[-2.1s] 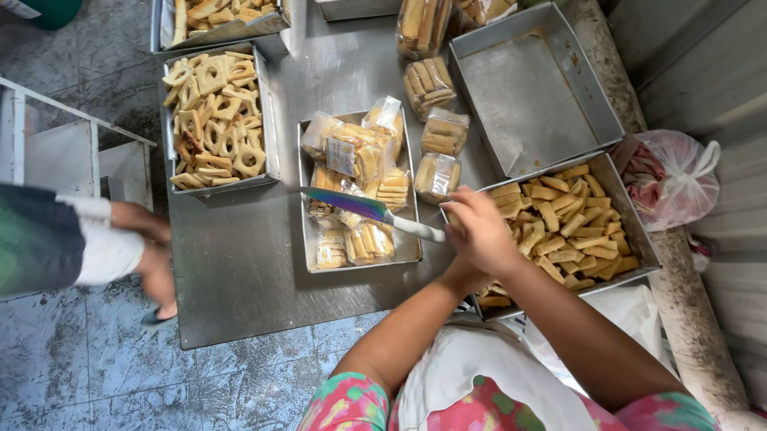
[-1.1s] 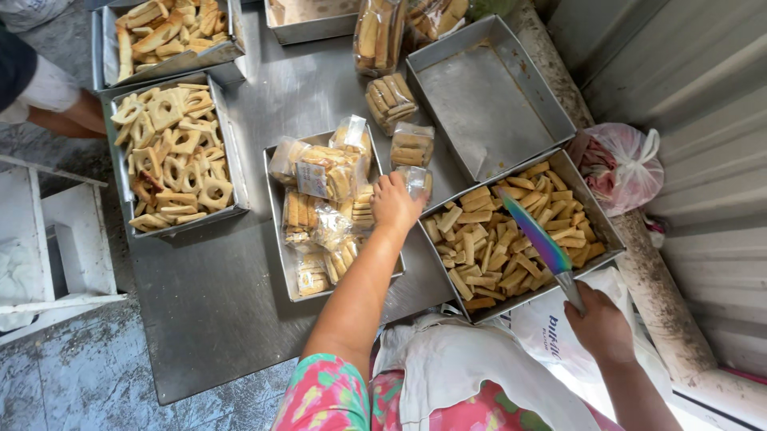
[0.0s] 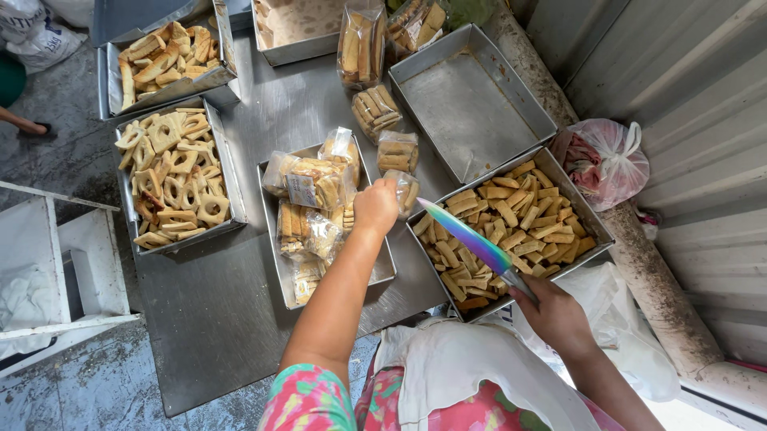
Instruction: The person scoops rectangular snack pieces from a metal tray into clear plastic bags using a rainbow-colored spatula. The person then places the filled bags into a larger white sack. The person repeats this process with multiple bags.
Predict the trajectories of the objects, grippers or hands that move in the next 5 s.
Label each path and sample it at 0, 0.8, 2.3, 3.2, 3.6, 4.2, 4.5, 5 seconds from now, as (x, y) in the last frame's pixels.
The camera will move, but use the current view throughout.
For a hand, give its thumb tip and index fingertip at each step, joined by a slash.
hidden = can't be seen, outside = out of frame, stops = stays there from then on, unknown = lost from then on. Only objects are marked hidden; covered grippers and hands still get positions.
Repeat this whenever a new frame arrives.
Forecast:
rainbow-bladed knife with white handle: (489, 254) (472, 246) (410, 217) (338, 237) stops
small clear bag of biscuit sticks: (403, 193) (398, 192) (334, 285) (435, 233) (496, 221) (502, 247) (507, 254) (503, 253)
left hand: (389, 190)/(389, 188) (387, 182)/(380, 186) (326, 266)/(316, 279) (431, 215)/(427, 219) (496, 184)/(483, 201) (508, 190)/(501, 201) (522, 196)/(512, 209) (484, 181)/(483, 195)
right hand: (514, 291)/(520, 275) (496, 286)/(506, 266) (438, 246)/(455, 248) (429, 235)/(436, 226) (493, 245)/(503, 250) (514, 243)/(530, 241) (517, 237)/(527, 242) (546, 244)/(558, 259)

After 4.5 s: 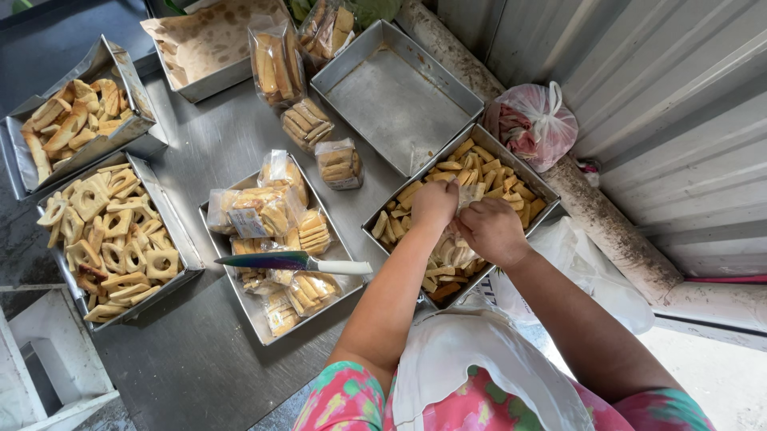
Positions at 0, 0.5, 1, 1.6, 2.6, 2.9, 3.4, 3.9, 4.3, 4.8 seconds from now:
small clear bag of biscuit sticks: (453, 239) (453, 238) (462, 231) (458, 220) (517, 175) (601, 213) (619, 283) hidden hidden hidden
left hand: (454, 180)/(449, 194) (420, 173)/(423, 186) (405, 196)/(408, 202) (407, 198)/(418, 197) (488, 243)/(488, 197) (484, 230)/(488, 191) (485, 205)/(495, 170) (498, 168)/(496, 149) (502, 175)/(510, 158) (496, 167)/(501, 142)
right hand: (455, 221)/(466, 224) (485, 221)/(499, 232) (500, 198)/(493, 201) (466, 251)/(468, 240) (570, 162)/(568, 162) (675, 215)/(672, 213) (569, 287)/(577, 275) (582, 287)/(590, 276) (551, 212)/(561, 187) (521, 192)/(528, 171)

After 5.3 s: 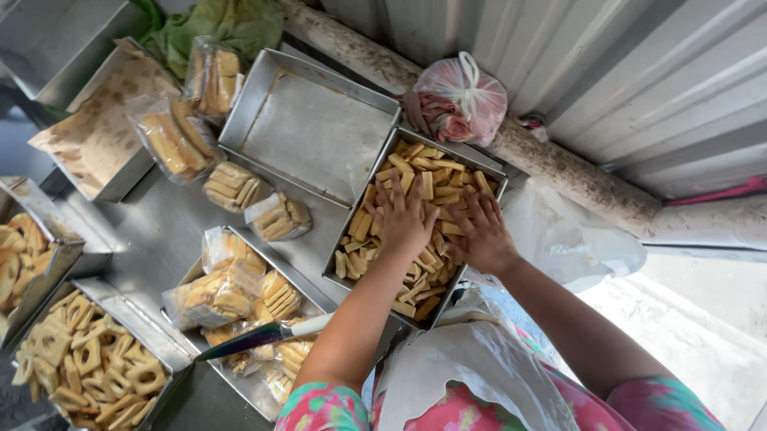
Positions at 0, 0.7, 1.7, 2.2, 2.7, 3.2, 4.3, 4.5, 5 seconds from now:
rainbow-bladed knife with white handle: (267, 334) (267, 334) (403, 267) (372, 276) (352, 293) (356, 272) (275, 287) (254, 295) (281, 301)
labelled clear bag of biscuit sticks: (218, 298) (218, 298) (218, 298) (198, 312) (235, 319) (205, 287) (215, 321) (237, 323) (242, 341)
left hand: (437, 210)/(420, 178) (336, 328)/(320, 312) (234, 286)/(235, 281) (193, 310)/(198, 300) (188, 323)/(183, 324) (187, 323)/(181, 330) (179, 347)/(186, 345) (185, 344)/(189, 339) (200, 367)/(203, 365)
right hand: (444, 244)/(449, 201) (378, 310)/(370, 273) (431, 330)/(417, 300) (400, 340)/(388, 311) (372, 359)/(365, 330) (368, 345)/(356, 317) (284, 360)/(261, 337) (257, 360)/(242, 337) (284, 345)/(269, 324)

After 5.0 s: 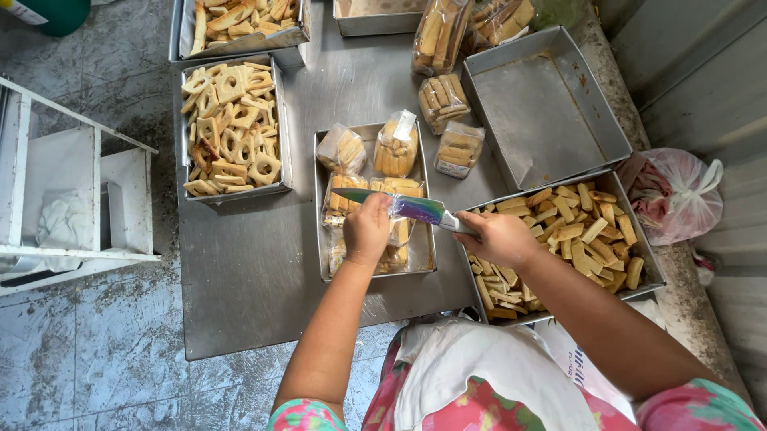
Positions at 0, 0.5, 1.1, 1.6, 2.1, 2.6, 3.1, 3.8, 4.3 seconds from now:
rainbow-bladed knife with white handle: (419, 210) (410, 211) (481, 152) (412, 208) stops
labelled clear bag of biscuit sticks: (393, 210) (394, 215) (393, 239) (386, 230) (485, 212) (527, 238) (534, 268) (549, 271) (550, 270)
left hand: (389, 197)/(389, 198) (379, 211)/(380, 210) (375, 217)/(378, 219) (363, 209)/(368, 211) (480, 182)/(480, 187) (522, 169)/(514, 177) (512, 191)/(510, 200) (531, 198)/(532, 205) (502, 198)/(495, 201)
right hand: (456, 239)/(456, 215) (452, 233)/(452, 212) (496, 192)/(497, 174) (429, 234)/(431, 202) (481, 228)/(494, 227) (543, 258)/(551, 260) (591, 266)/(582, 278) (571, 253)/(575, 251) (615, 267)/(607, 264)

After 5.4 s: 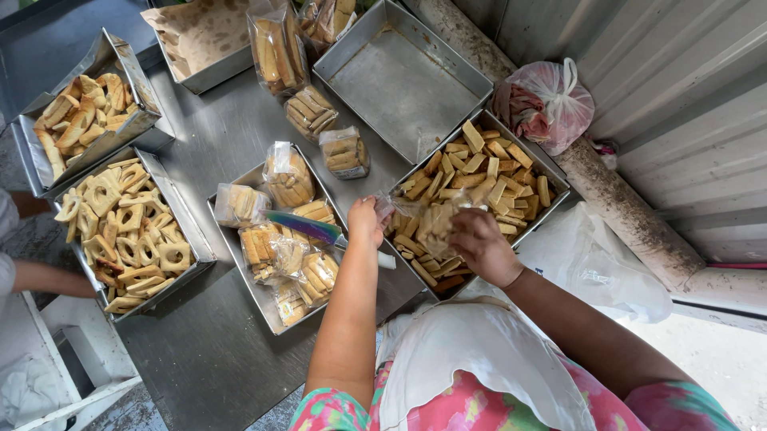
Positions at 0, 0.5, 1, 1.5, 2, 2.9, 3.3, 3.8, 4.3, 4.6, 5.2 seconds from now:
labelled clear bag of biscuit sticks: (436, 225) (437, 218) (568, 185) (605, 273) hidden hidden hidden hidden hidden hidden hidden
left hand: (371, 198)/(373, 197) (366, 196)/(380, 193) (476, 257)/(451, 205) (473, 256)/(454, 202) (476, 249)/(474, 201) (429, 233)/(423, 211) (395, 211)/(374, 194) (419, 211)/(383, 198) (438, 274)/(435, 248) (409, 267)/(405, 249) (291, 276)/(262, 272)
right hand: (452, 248)/(450, 238) (453, 201)/(454, 198) (636, 175)/(635, 170) (575, 262)/(580, 258) (556, 226)/(566, 211) (539, 190)/(536, 182) (508, 194)/(520, 168) (493, 204)/(512, 173) (436, 231)/(429, 210) (443, 237)/(445, 226) (336, 292)/(321, 272)

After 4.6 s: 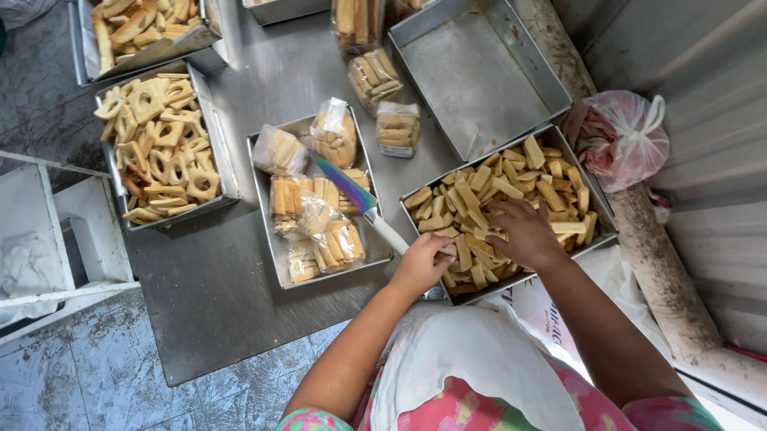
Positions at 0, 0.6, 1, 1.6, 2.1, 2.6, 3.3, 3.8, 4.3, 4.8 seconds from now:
crumpled clear bag with a few biscuits: (316, 217) (328, 217) (346, 198) (484, 214) (514, 230) (510, 194) (526, 212) (714, 309) hidden hidden
left hand: (452, 259)/(453, 241) (331, 233)/(304, 222) (325, 202)/(329, 201) (492, 227)/(492, 217) (526, 220)/(527, 216) (520, 202)/(522, 202) (491, 190)/(511, 198) (531, 219)/(530, 198) (562, 203)/(575, 174) (573, 162)/(573, 141)
right hand: (494, 240)/(498, 228) (375, 263)/(365, 239) (394, 247)/(392, 228) (501, 225)/(501, 217) (537, 236)/(543, 232) (537, 210)/(541, 211) (587, 185)/(591, 186) (723, 318)/(732, 319) (587, 317)/(590, 310) (630, 320)/(652, 300)

